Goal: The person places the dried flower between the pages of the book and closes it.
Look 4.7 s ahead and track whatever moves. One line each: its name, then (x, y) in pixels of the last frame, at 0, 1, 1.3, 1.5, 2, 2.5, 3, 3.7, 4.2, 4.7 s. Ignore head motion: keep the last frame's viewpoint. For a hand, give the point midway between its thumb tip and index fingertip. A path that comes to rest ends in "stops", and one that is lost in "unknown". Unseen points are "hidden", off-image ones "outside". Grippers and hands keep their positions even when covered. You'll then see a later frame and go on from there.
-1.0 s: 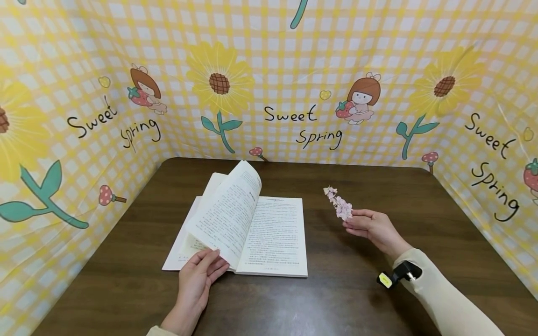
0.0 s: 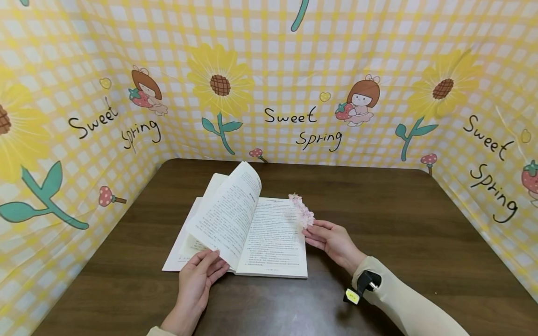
pink dried flower sprig: (301, 212) (276, 226) stops
left hand: (210, 249) (209, 250) (209, 249) (209, 249) (209, 250) (209, 252) (212, 248) (208, 249) (199, 245) (184, 237)
right hand: (300, 225) (276, 230) (279, 230) (280, 230) (290, 227) (297, 231) (304, 235) (306, 235) stops

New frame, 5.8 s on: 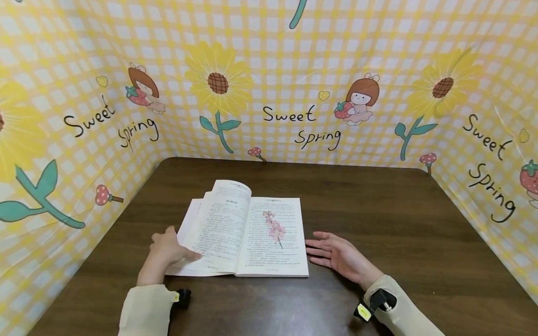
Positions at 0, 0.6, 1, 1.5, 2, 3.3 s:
paperback book with magenta cover: (243, 234) (242, 233) (242, 231) (246, 229) (254, 228) (274, 230)
left hand: (180, 241) (178, 234) (179, 226) (187, 217) (207, 214) (270, 234)

